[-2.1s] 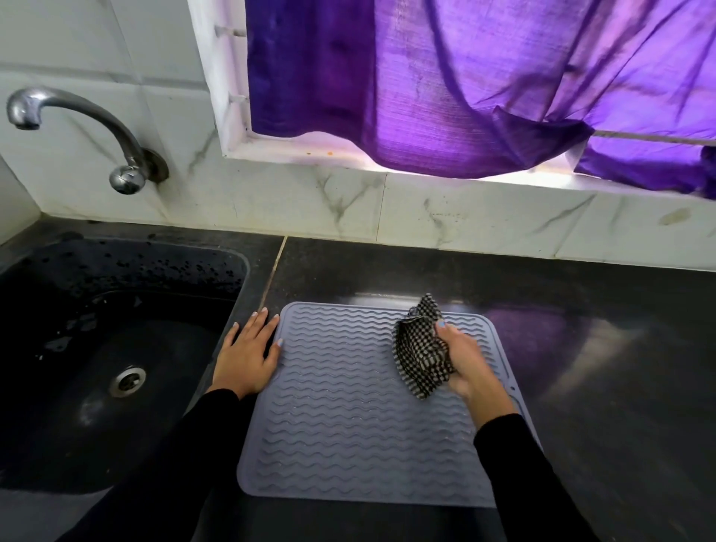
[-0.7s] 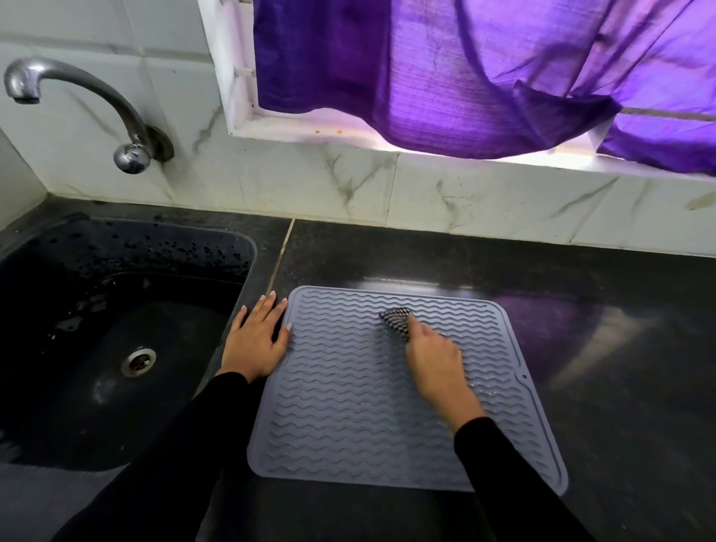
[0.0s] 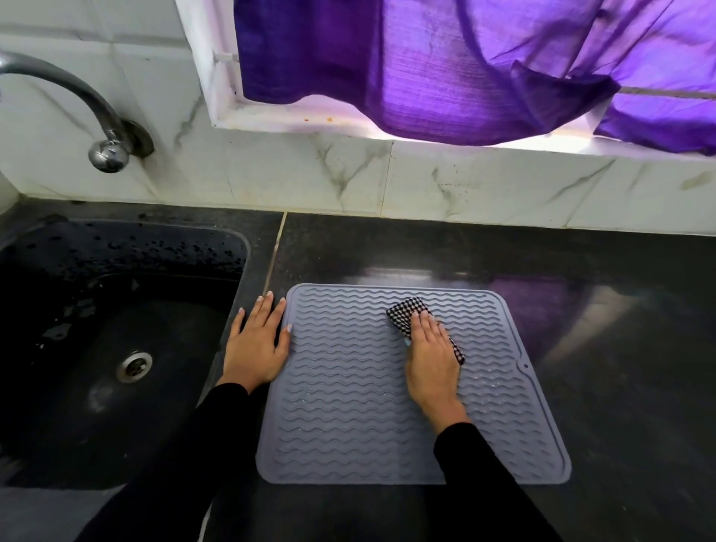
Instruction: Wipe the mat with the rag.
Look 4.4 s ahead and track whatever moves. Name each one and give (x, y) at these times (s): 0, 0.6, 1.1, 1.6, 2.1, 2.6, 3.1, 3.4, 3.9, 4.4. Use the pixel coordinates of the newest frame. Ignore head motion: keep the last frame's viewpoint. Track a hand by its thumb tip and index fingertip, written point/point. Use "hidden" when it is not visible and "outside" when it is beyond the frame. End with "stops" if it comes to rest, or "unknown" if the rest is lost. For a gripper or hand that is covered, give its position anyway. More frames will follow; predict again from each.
black-and-white checkered rag: (418, 321) (435, 319) (446, 313) (461, 358) (493, 358) (491, 373) (502, 366) (505, 368) (497, 367) (461, 417)
right hand: (419, 341)/(419, 306) (439, 335)/(444, 313) (455, 319)/(456, 317) (448, 374)/(467, 344) (504, 351)/(496, 340) (475, 388)/(492, 361) (511, 374)/(509, 361) (502, 386)/(511, 366) (487, 385)/(495, 358) (453, 438)/(451, 394)

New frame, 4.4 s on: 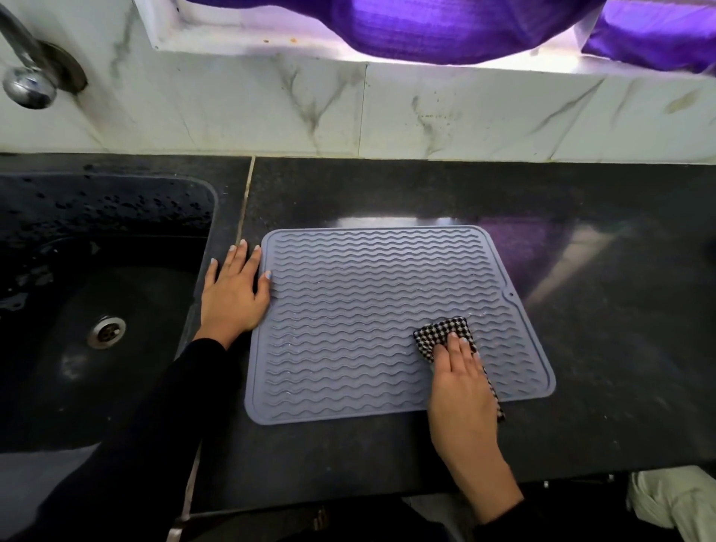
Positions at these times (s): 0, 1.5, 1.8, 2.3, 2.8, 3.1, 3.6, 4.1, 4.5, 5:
black-and-white checkered rag: (451, 348) (391, 338) (400, 352) (394, 315) (372, 345) (382, 332) (328, 351) (336, 320) (296, 337) (282, 347)
left hand: (266, 271)/(255, 246) (259, 306)/(249, 280) (258, 306)/(249, 281) (258, 307)/(249, 281) (255, 307)/(248, 279) (253, 313)/(247, 282) (248, 316)/(248, 284) (246, 311)/(246, 282) (242, 311)/(245, 280) (239, 318)/(247, 284)
right hand: (443, 368)/(440, 327) (402, 356)/(397, 321) (393, 366)/(386, 324) (399, 321)/(382, 311) (360, 365)/(346, 326) (380, 322)/(364, 312) (304, 395)/(309, 357) (319, 300)/(314, 300) (287, 369)/(269, 325) (304, 361)/(274, 347)

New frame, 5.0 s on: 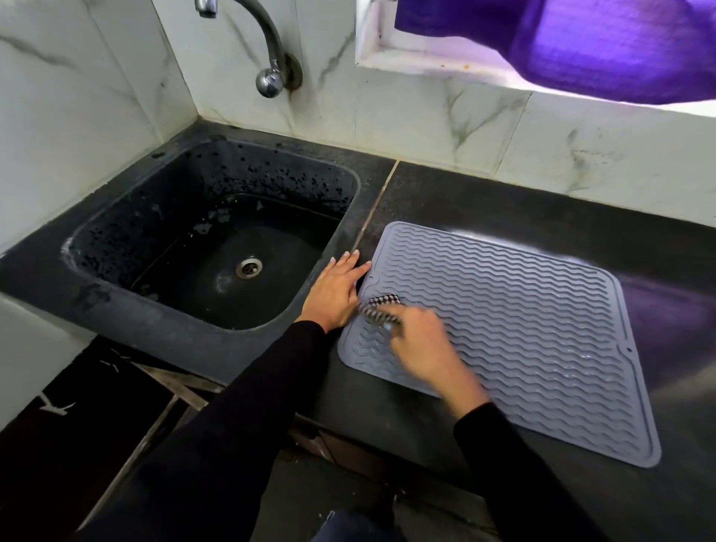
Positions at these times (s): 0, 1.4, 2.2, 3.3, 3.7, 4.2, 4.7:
black-and-white checkered rag: (381, 311) (386, 333) (414, 345) (456, 337) (462, 347) (461, 326) (468, 342)
left hand: (351, 281)/(366, 257) (351, 289)/(363, 263) (351, 290)/(362, 264) (353, 290)/(363, 267) (352, 290)/(363, 267) (367, 294)/(364, 268) (367, 295)/(363, 269)
right hand: (396, 329)/(375, 309) (377, 343)/(369, 330) (392, 360)/(394, 340) (459, 327)/(443, 311) (449, 351)/(448, 327) (467, 343)/(457, 312) (441, 363)/(460, 314)

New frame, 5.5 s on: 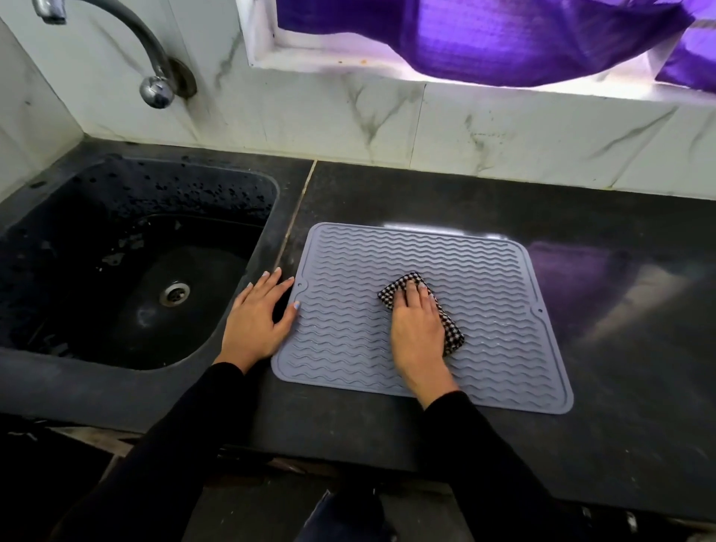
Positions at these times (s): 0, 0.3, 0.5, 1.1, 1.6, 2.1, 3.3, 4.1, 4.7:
black-and-white checkered rag: (417, 305) (418, 303) (433, 293) (423, 301) (397, 284) (413, 290) (383, 244) (418, 239) (415, 246)
left hand: (297, 302)/(291, 275) (296, 303)/(292, 277) (296, 302)/(290, 277) (297, 300)/(293, 278) (305, 266)/(300, 241) (307, 249)/(302, 232) stops
right hand: (406, 311)/(404, 275) (406, 313)/(397, 275) (427, 280)/(413, 279) (405, 305)/(408, 274) (389, 290)/(384, 263) (374, 271)/(376, 266) (384, 255)/(386, 236) (425, 251)/(421, 229) (413, 252)/(414, 233)

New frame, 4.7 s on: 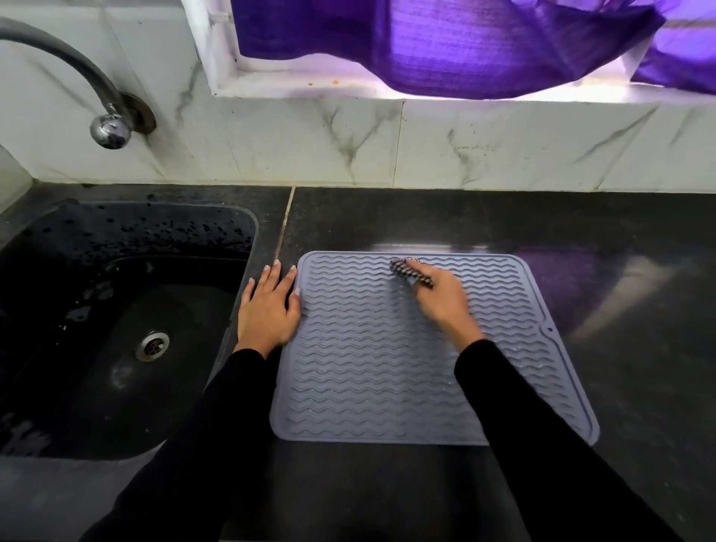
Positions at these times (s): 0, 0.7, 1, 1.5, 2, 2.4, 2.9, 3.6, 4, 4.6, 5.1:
black-and-white checkered rag: (412, 274) (447, 293) (479, 286) (472, 306) (507, 313) (508, 317) (520, 305) (512, 342) (516, 330) (495, 338) (510, 322)
left hand: (295, 289)/(291, 266) (296, 290)/(292, 267) (295, 289)/(292, 266) (295, 289)/(293, 265) (297, 305)/(286, 283) (303, 308)/(286, 283) (303, 307)/(287, 283) (303, 323)/(279, 294) (295, 319)/(281, 293) (294, 318)/(283, 295) (492, 398)/(493, 385)
right hand: (410, 281)/(408, 259) (433, 307)/(438, 267) (483, 276)/(472, 263) (454, 321)/(471, 277) (535, 294)/(522, 283) (491, 325)/(511, 292) (531, 321)/(512, 296) (506, 365)/(512, 313) (516, 349)/(522, 315) (497, 345)/(496, 311) (526, 354)/(518, 309)

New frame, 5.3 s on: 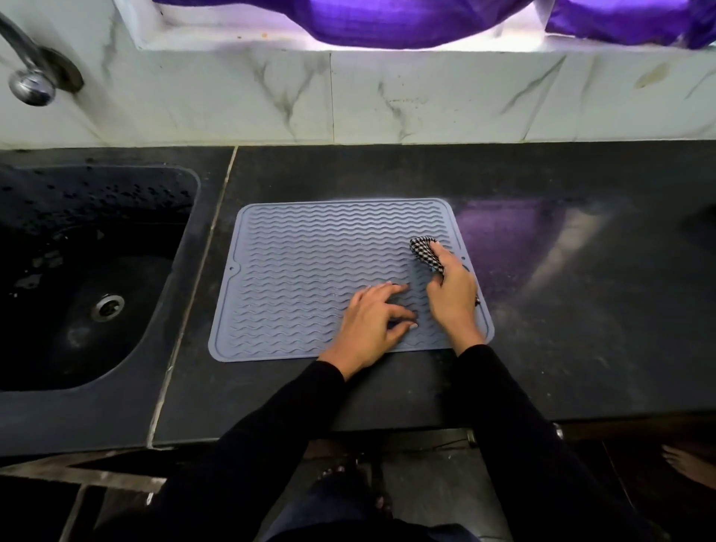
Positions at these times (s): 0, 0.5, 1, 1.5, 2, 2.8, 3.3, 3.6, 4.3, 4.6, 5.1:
black-and-white checkered rag: (427, 254) (427, 255) (427, 255) (351, 287) (360, 271) (338, 294) (286, 315) (286, 295) (274, 307) (286, 256) (251, 271)
left hand: (415, 321)/(417, 311) (410, 318)/(407, 319) (370, 288)/(371, 294) (226, 265)/(216, 243) stops
right hand: (442, 277)/(436, 240) (441, 279)/(435, 241) (439, 278)/(436, 242) (347, 303)/(348, 263) (361, 278)/(346, 263) (334, 289)/(324, 287) (283, 324)/(278, 290) (298, 300)/(281, 283) (244, 308)/(242, 296) (282, 251)/(275, 250) (265, 289)/(244, 253)

